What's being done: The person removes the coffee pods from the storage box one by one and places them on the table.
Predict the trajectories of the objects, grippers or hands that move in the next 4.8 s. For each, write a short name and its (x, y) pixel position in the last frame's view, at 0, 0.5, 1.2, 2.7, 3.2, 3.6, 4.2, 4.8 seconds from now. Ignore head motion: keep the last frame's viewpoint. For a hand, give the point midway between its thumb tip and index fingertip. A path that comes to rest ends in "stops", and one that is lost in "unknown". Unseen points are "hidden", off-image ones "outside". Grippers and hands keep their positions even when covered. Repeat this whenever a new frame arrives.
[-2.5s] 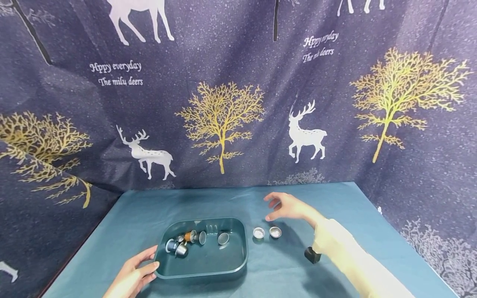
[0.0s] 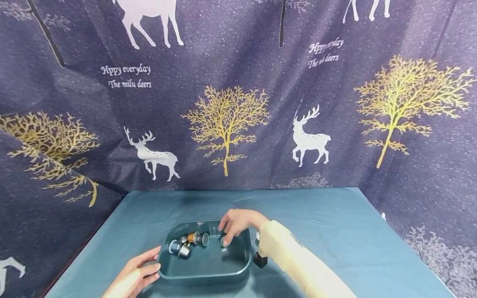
dark coffee pod with silver foil lid: (225, 241) (219, 245) (218, 245) (225, 231) (237, 222) (241, 221) (254, 217) (262, 216)
right hand: (221, 238) (217, 244) (215, 246) (222, 230) (234, 227) (238, 228) (251, 221) (261, 220)

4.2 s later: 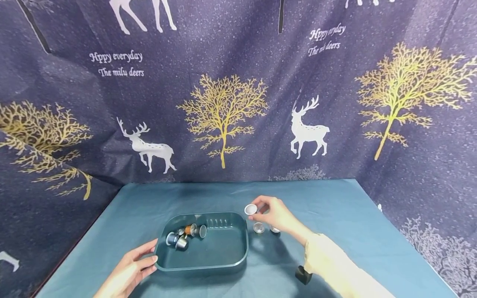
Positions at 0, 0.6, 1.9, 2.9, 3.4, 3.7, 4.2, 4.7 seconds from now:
dark coffee pod with silver foil lid: (251, 210) (260, 210) (280, 214) (291, 224) stops
right hand: (248, 215) (258, 213) (278, 216) (289, 227) stops

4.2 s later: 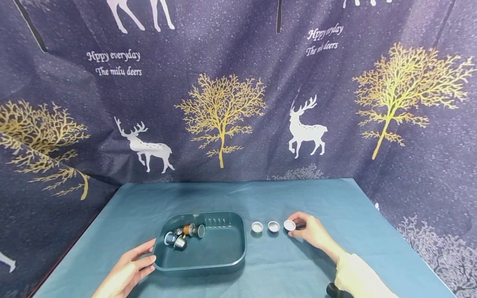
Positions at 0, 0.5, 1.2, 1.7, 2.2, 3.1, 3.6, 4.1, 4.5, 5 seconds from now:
right hand: (288, 229) (287, 228) (287, 229) (289, 225) (287, 210) (253, 190) (233, 192) (212, 200) (199, 213) (193, 222)

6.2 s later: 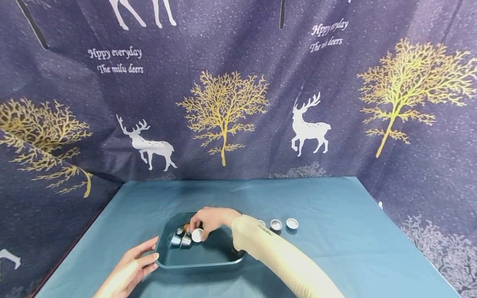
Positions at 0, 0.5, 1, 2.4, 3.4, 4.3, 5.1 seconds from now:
black coffee pod with silver foil lid: (198, 235) (196, 235) (194, 229) (212, 212) (252, 206) (286, 210) (303, 217)
right hand: (195, 238) (192, 240) (191, 235) (209, 217) (249, 209) (284, 214) (301, 220)

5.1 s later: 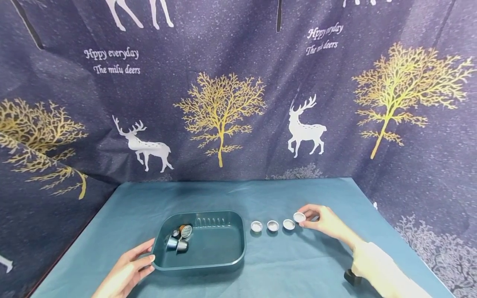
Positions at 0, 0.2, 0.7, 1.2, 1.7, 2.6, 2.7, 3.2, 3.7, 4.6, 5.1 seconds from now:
right hand: (298, 221) (299, 223) (302, 227) (304, 226) (303, 227) (304, 224) (304, 222) (305, 221) (306, 221) (286, 189) (262, 180)

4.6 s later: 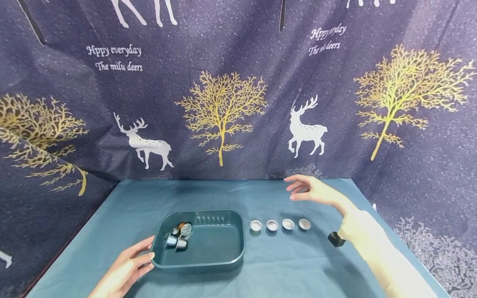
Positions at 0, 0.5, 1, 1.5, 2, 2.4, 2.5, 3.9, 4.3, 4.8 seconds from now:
metallic gray coffee pod: (182, 244) (182, 244) (182, 244) (182, 244) (182, 244) (182, 244) (182, 244) (181, 244) (181, 242) (179, 227)
right hand: (287, 189) (263, 180) (234, 182) (205, 193) (187, 206) (175, 219) (174, 222) (176, 244) (177, 244) (175, 230)

